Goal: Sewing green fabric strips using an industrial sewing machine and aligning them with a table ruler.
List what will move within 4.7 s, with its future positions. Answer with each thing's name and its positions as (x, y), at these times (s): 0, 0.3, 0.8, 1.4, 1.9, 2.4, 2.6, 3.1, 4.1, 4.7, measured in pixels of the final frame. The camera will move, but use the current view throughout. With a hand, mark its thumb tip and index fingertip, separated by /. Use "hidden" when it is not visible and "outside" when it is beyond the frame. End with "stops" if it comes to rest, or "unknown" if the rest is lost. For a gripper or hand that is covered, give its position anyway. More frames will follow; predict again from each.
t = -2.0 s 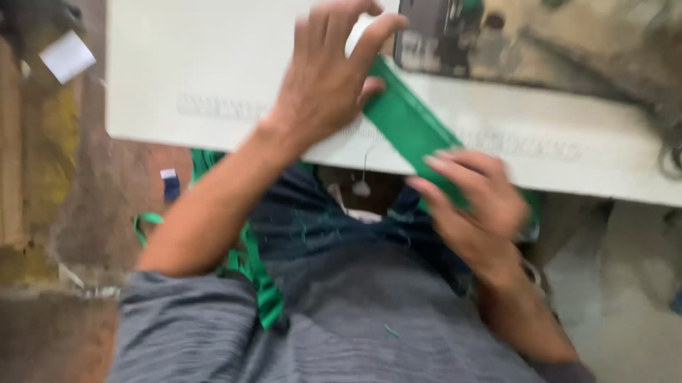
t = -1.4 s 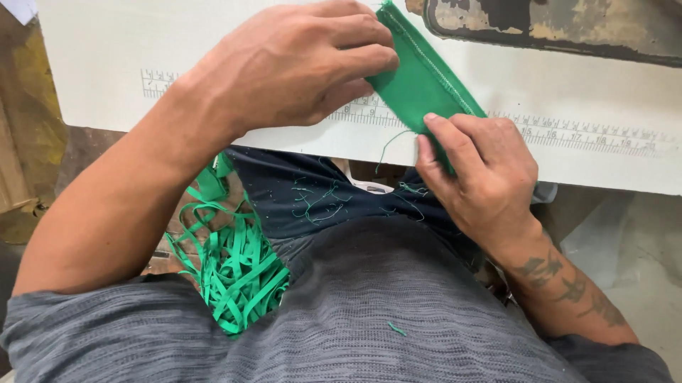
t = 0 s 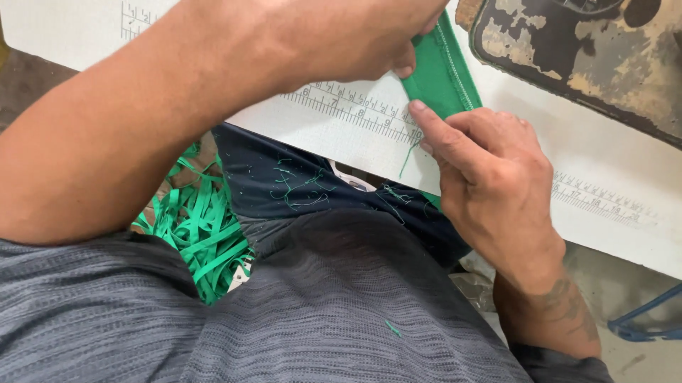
green fabric strip with stitched edge: (441, 77) (431, 68) (428, 70) (435, 130) (444, 138) (445, 128) (444, 120) (439, 150) (419, 158) (445, 179)
right hand: (449, 131)/(414, 110) (441, 132)/(408, 109) (438, 130)/(404, 111) (401, 218)/(444, 216) (418, 181)/(423, 186) (416, 163)/(438, 181) (423, 165)/(435, 190) (413, 161)/(439, 104) (395, 273)/(413, 276) (432, 222)/(442, 244)

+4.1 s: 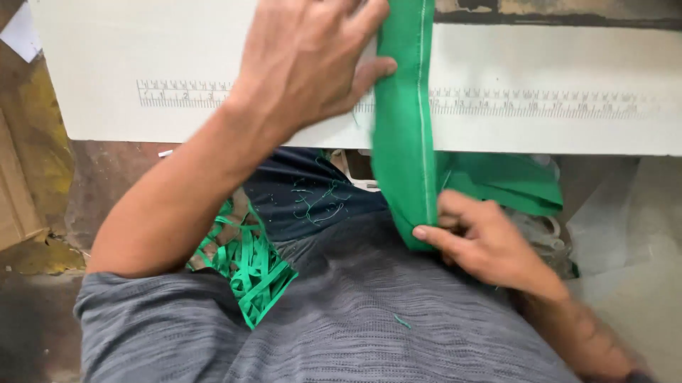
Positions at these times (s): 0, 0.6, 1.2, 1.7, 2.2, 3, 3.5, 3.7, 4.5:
green fabric strip with stitched edge: (405, 122) (431, 129) (422, 113) (421, 120) (430, 112) (424, 113) (430, 103) (431, 111) (425, 103)
right hand: (418, 233)/(437, 232) (434, 172)/(450, 190) (413, 146)/(435, 70) (418, 135)/(408, 72) (409, 206)/(447, 169) (425, 162)/(413, 152) (450, 112)/(424, 114) (440, 109)/(438, 96) (426, 116)/(425, 72)

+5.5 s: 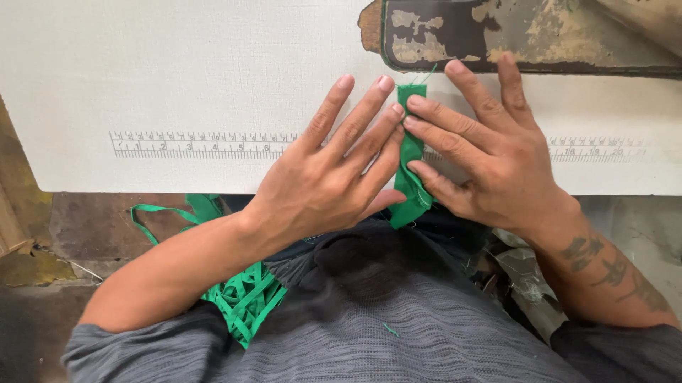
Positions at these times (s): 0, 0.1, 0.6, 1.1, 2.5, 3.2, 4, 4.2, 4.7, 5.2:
green fabric strip with stitched edge: (411, 151) (415, 148) (456, 122) (459, 124) (437, 186) (441, 173) (444, 156) (444, 156) (447, 157) (452, 175)
left hand: (417, 189)/(400, 125) (417, 182)/(403, 114) (453, 102)/(458, 2) (457, 96)/(461, 5) (413, 229)/(392, 193) (420, 231)/(429, 217) (415, 233)/(427, 210) (419, 221)/(421, 205) (411, 121)/(410, 133) (447, 182)/(444, 164)
right hand: (410, 158)/(405, 119) (412, 150)/(411, 108) (464, 54)/(469, 2) (466, 45)/(470, 1) (455, 240)/(457, 256) (451, 235)/(466, 242) (437, 209)/(433, 169) (434, 211)/(430, 170) (438, 210)/(434, 172) (444, 233)/(455, 187)

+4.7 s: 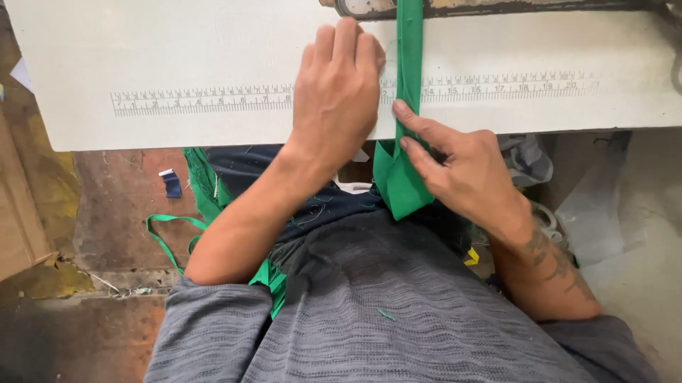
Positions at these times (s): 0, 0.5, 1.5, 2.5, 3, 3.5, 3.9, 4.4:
green fabric strip with stitched edge: (408, 94) (411, 106) (408, 94) (408, 33) (396, 42) (404, 108) (408, 102) (411, 100)
left hand: (365, 54)/(367, 67) (404, 108)/(400, 92) (402, 125)/(390, 111) (404, 60)/(387, 44) (372, 107)/(375, 68) (388, 161)/(374, 132) (391, 167)/(401, 150) (390, 164)/(390, 155)
right hand: (406, 148)/(398, 110) (414, 170)/(420, 125) (401, 123)/(396, 53) (404, 63)/(396, 1) (437, 66)/(453, 37) (408, 143)/(434, 159) (415, 142)/(436, 102) (418, 147)/(391, 119)

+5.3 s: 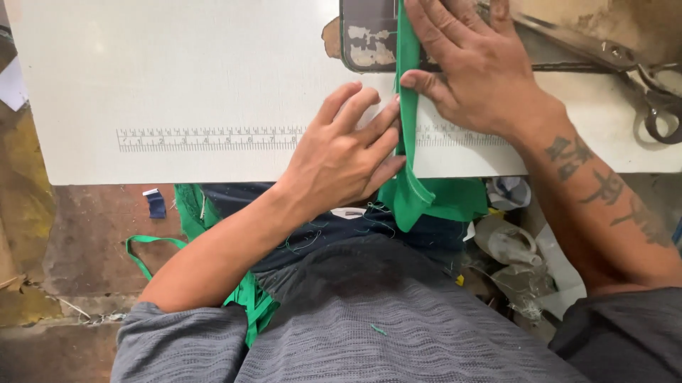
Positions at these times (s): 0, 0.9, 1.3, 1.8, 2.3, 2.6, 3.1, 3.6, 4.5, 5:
green fabric strip with stitched edge: (407, 112) (411, 94) (411, 96) (409, 123) (417, 148) (409, 129) (408, 125) (409, 119) (412, 114) (412, 92)
left hand: (410, 159)/(389, 127) (411, 143)/(395, 110) (411, 100)/(390, 72) (386, 193)/(379, 194) (400, 198)/(395, 176) (400, 203)/(400, 185) (389, 197)/(388, 205) (411, 145)/(403, 105) (398, 140)/(400, 114) (393, 108)/(395, 86)
right hand: (401, 81)/(405, 3) (408, 114)/(399, 67) (413, 71)/(401, 26) (415, 161)/(442, 166) (420, 180)/(451, 136) (417, 178)/(400, 143) (414, 180)/(395, 141) (404, 208)/(393, 185) (408, 124)/(405, 70) (409, 96)/(398, 47)

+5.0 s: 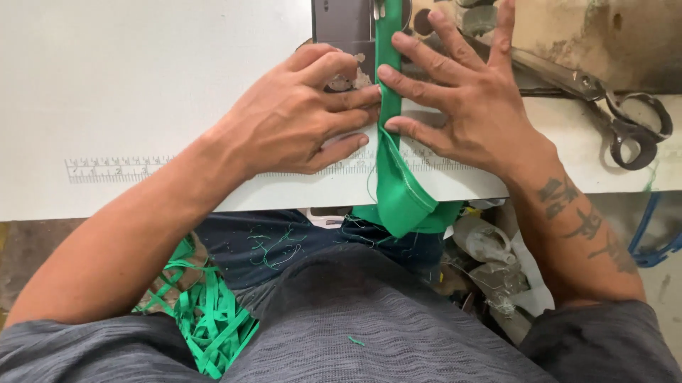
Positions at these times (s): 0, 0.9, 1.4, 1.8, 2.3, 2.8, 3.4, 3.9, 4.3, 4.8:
green fabric strip with stitched edge: (390, 122) (391, 169) (391, 174) (389, 159) (391, 156) (391, 156) (389, 143) (389, 134) (386, 110) (379, 144)
left hand: (371, 141)/(373, 116) (377, 222)/(372, 210) (381, 234)/(381, 221) (379, 234)/(377, 222) (368, 147)/(375, 113) (388, 158)/(379, 118) (379, 154)/(364, 130) (382, 175)/(372, 134) (375, 133)/(356, 107) (337, 209)/(342, 191)
right hand: (388, 125)/(375, 75) (395, 214)/(418, 203) (404, 214)/(399, 181) (407, 209)/(374, 162) (395, 205)/(367, 161) (381, 250)/(381, 236) (385, 155)/(385, 84) (381, 166)/(380, 100) (383, 123)/(379, 54) (366, 222)/(384, 223)

